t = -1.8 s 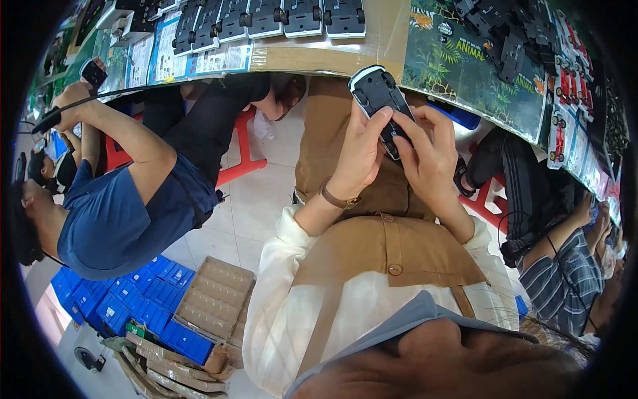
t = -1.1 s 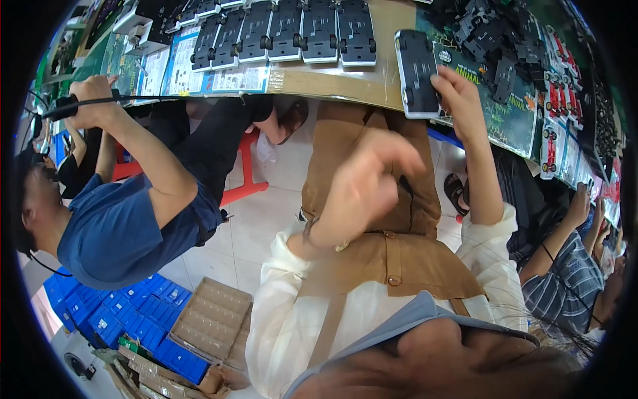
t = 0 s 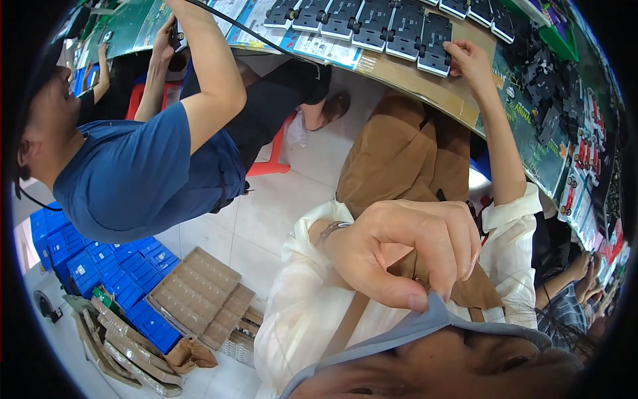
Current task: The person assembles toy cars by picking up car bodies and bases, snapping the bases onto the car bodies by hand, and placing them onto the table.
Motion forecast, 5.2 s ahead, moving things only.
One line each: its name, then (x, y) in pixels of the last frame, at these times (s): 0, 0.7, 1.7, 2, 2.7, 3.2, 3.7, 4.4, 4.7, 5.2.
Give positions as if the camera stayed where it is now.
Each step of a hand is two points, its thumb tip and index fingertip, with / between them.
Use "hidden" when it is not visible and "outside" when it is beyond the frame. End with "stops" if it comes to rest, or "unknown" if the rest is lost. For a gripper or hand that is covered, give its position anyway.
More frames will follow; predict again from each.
white toy car body with red interior: (435, 44) (387, 23) stops
black toy car base: (435, 42) (388, 21) stops
white toy car body with red interior: (569, 197) (569, 197) (561, 197) (520, 167) (465, 143) (459, 148) (463, 150) (461, 148) (462, 145) (463, 143)
black toy car base: hidden hidden (552, 131) (552, 131) (545, 137) (518, 138) (516, 138) (528, 140) (482, 151) (465, 143)
left hand: (408, 310)/(429, 306) (417, 265)/(442, 253) (485, 162)/(489, 171) (492, 142)/(504, 144) (433, 115)/(460, 109) (425, 120)/(458, 118) (430, 121)/(462, 122) (432, 120)/(460, 122) (437, 122)/(464, 122) (451, 133)/(463, 124)
right hand: (443, 43)/(445, 44) (391, 27)/(398, 36) (550, 211)/(565, 217) (511, 199)/(541, 190) (547, 135)/(552, 130) (524, 141)/(532, 132) (526, 141)/(528, 133) (519, 138)/(534, 130) (476, 173)/(492, 157) (460, 169)/(472, 152)

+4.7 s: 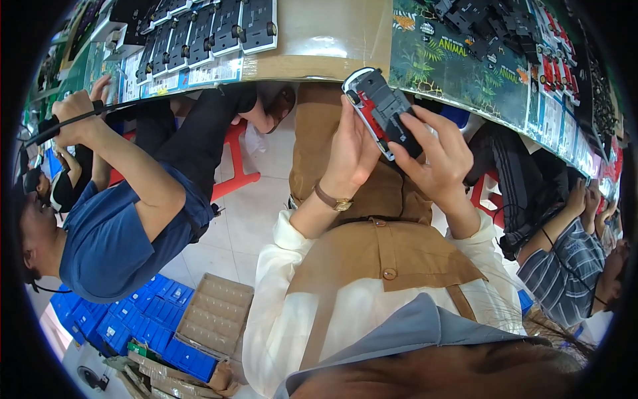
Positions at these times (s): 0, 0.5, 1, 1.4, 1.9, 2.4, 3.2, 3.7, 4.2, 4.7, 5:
white toy car body with red interior: (374, 113) (368, 113) (362, 113) (358, 117) (320, 26) (274, 14) (265, 23) stops
black toy car base: (392, 115) (373, 111) (363, 114) (359, 117) (320, 24) (274, 11) (264, 22) stops
white toy car body with red interior: hidden hidden hidden hidden (556, 138) (556, 138) (544, 122) (460, 109) (382, 102) (374, 113) (378, 116)
black toy car base: hidden hidden hidden hidden hidden hidden hidden hidden (483, 56) (463, 75) (457, 81)
left hand: (342, 97)/(378, 84) (355, 106)/(373, 88) (361, 108)/(360, 87) (362, 111)/(359, 91) (319, 108)/(334, 98) (299, 118)/(316, 109) (366, 106)/(382, 104) (402, 89)/(431, 83) (330, 90)/(365, 73) (328, 99)/(364, 83) (341, 97)/(378, 86)
right hand: (401, 138)/(412, 115) (384, 139)/(389, 117) (388, 120)/(388, 94) (378, 124)/(371, 109) (330, 22)/(334, 27) (274, 13)/(294, 24) (532, 139)/(556, 149) (449, 144)/(486, 119) (459, 73)/(475, 57) (480, 93)/(474, 62) (478, 96)/(462, 66)

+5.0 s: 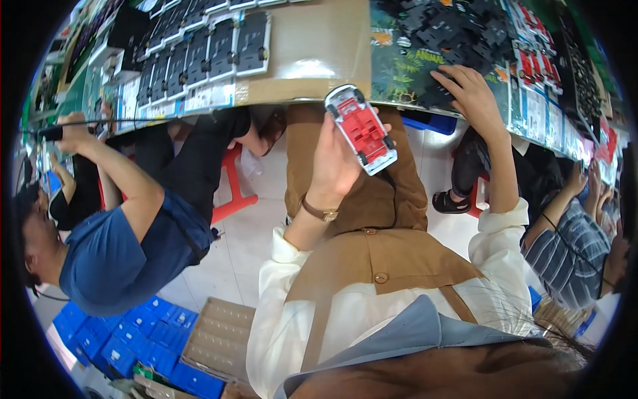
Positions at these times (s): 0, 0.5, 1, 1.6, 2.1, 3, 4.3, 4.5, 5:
white toy car body with red interior: (361, 130) (359, 124) (350, 122) (352, 128) (360, 136) (370, 141) (355, 139) (347, 130) (338, 111)
black toy car base: (436, 88) (405, 80) (357, 121) (355, 128) (363, 137) (372, 142) (357, 140) (349, 130) (339, 111)
left hand: (327, 115)/(360, 102) (328, 113)/(359, 97) (324, 118)/(355, 99) (356, 120)/(353, 101) (360, 122)/(364, 111) (361, 120)/(372, 113) (340, 117)/(346, 106) (338, 119)/(332, 97) (340, 132)/(329, 96)
right hand: (458, 99)/(439, 73) (405, 98)/(413, 61) (363, 139)/(376, 101) (370, 129)/(377, 105) (370, 137)/(376, 117) (380, 141)/(385, 118) (370, 138)/(365, 125) (362, 128)/(360, 121) (356, 107)/(353, 101)

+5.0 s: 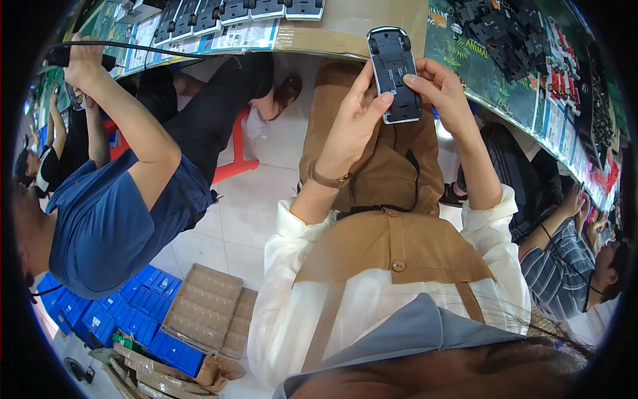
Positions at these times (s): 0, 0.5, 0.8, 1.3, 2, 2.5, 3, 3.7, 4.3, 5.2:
white toy car body with red interior: (395, 75) (382, 53) (355, 1) outside outside stops
black toy car base: (395, 75) (382, 54) outside outside outside stops
white toy car body with red interior: (555, 83) (555, 83) (555, 83) (555, 83) (550, 82) (525, 120) (428, 96) (430, 83) (417, 80) (431, 87)
black toy car base: hidden hidden hidden hidden hidden hidden (491, 32) (504, 33) (428, 82) (428, 91)
left hand: (392, 96)/(381, 60) (381, 85)/(350, 51) (348, 85)/(346, 69) (326, 93)/(332, 84) (414, 98)/(420, 95) (476, 98)/(493, 100) (388, 78)/(418, 63) (392, 62)/(425, 57) (386, 63)/(420, 57) (431, 80)/(430, 69)
right hand: (409, 76)/(403, 70) (395, 57)/(392, 51) outside/(365, 3) outside (540, 92)/(557, 105) (513, 151)/(539, 145) (482, 42)/(494, 33) (505, 48)/(512, 35) (439, 116)/(443, 80) (443, 96)/(451, 78)

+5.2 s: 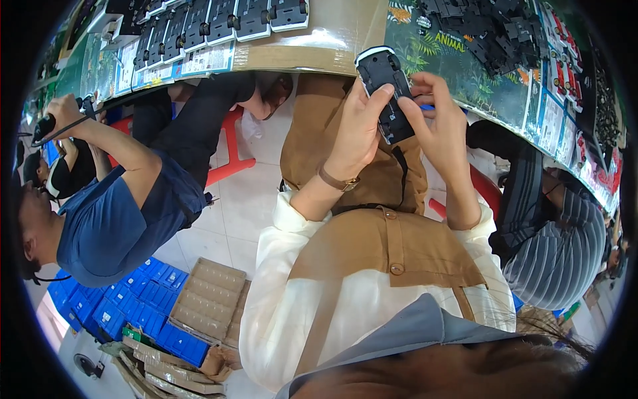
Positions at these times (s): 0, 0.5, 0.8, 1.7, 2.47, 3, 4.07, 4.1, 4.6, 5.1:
white toy car body with red interior: (385, 95) (379, 95) (385, 110) (386, 114) (382, 110) (363, 98) (339, 4) (341, 3) (327, 3) (327, 3)
black toy car base: (387, 97) (381, 98) (388, 113) (389, 117) (384, 112) (365, 100) (339, 2) (341, 1) (327, 2) (327, 2)
left hand: (387, 86)/(390, 72) (382, 84)/(385, 71) (392, 97)/(393, 79) (403, 109)/(398, 78) (391, 102)/(389, 78) (370, 88)/(365, 71) (311, 89)/(324, 77) (310, 90)/(323, 78) (300, 92)/(315, 81) (374, 89)/(389, 86)
right hand: (404, 101)/(414, 80) (396, 106)/(406, 77) (398, 77)/(399, 61) (399, 77)/(402, 72) (395, 75)/(393, 57) (380, 107)/(381, 79) (346, 5)/outside (343, 3)/outside (357, 11)/outside (545, 86)/(565, 99)

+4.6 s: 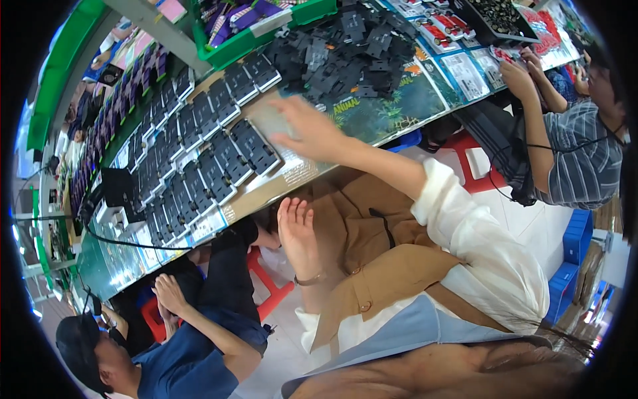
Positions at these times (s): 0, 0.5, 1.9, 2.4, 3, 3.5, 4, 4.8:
white toy car body with red interior: (436, 35) (440, 36) (343, 174) (337, 178) (331, 182) (334, 183) (328, 182) (344, 168)
black toy car base: hidden hidden hidden (348, 112) (364, 128) (335, 179) (329, 181) (344, 167)
left hand: (282, 213)/(287, 199) (323, 181)/(332, 171) (313, 173)/(336, 151) unknown
right hand: (276, 138)/(275, 104) (440, 52)/(461, 42) (413, 40)/(389, 31) (359, 119)/(356, 108) (365, 135)/(358, 114) (347, 191)/(339, 166) (357, 168)/(349, 150) (368, 157)/(356, 157)

